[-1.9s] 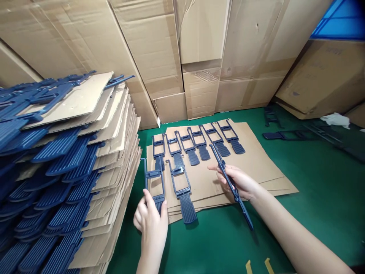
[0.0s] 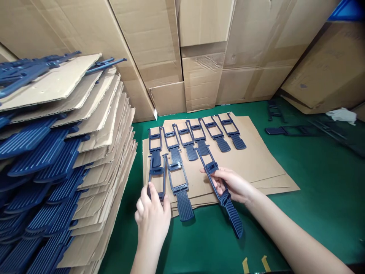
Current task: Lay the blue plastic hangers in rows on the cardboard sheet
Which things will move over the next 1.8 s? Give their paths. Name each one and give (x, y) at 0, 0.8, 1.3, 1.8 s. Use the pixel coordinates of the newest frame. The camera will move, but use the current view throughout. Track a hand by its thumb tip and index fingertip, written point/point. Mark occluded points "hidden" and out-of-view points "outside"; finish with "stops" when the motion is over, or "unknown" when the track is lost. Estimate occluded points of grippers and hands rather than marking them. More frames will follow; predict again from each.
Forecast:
blue plastic hanger: (157, 185) (157, 182) (157, 179) (155, 192)
blue plastic hanger: (221, 193) (220, 193) (220, 192) (206, 191)
left hand: (164, 195)/(150, 184) (164, 193)/(163, 180) (168, 194)/(167, 179) (215, 218)/(217, 211)
right hand: (210, 174)/(213, 179) (210, 173)/(211, 179) (211, 172)/(211, 177) (204, 175)/(203, 163)

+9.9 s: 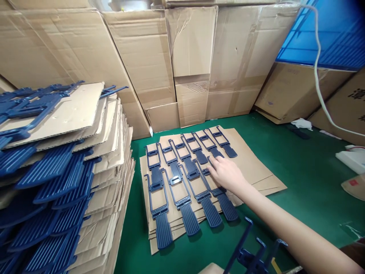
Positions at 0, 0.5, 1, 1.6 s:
right hand: (209, 166)/(210, 158) (199, 171)/(200, 161) (227, 202)/(212, 203) (247, 190)/(244, 181)

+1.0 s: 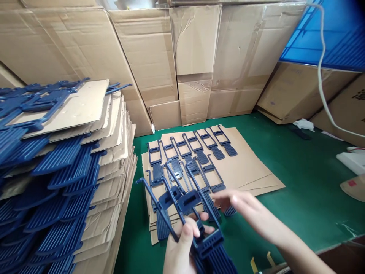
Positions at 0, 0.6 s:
right hand: (225, 196)/(211, 197) (245, 187)/(243, 178)

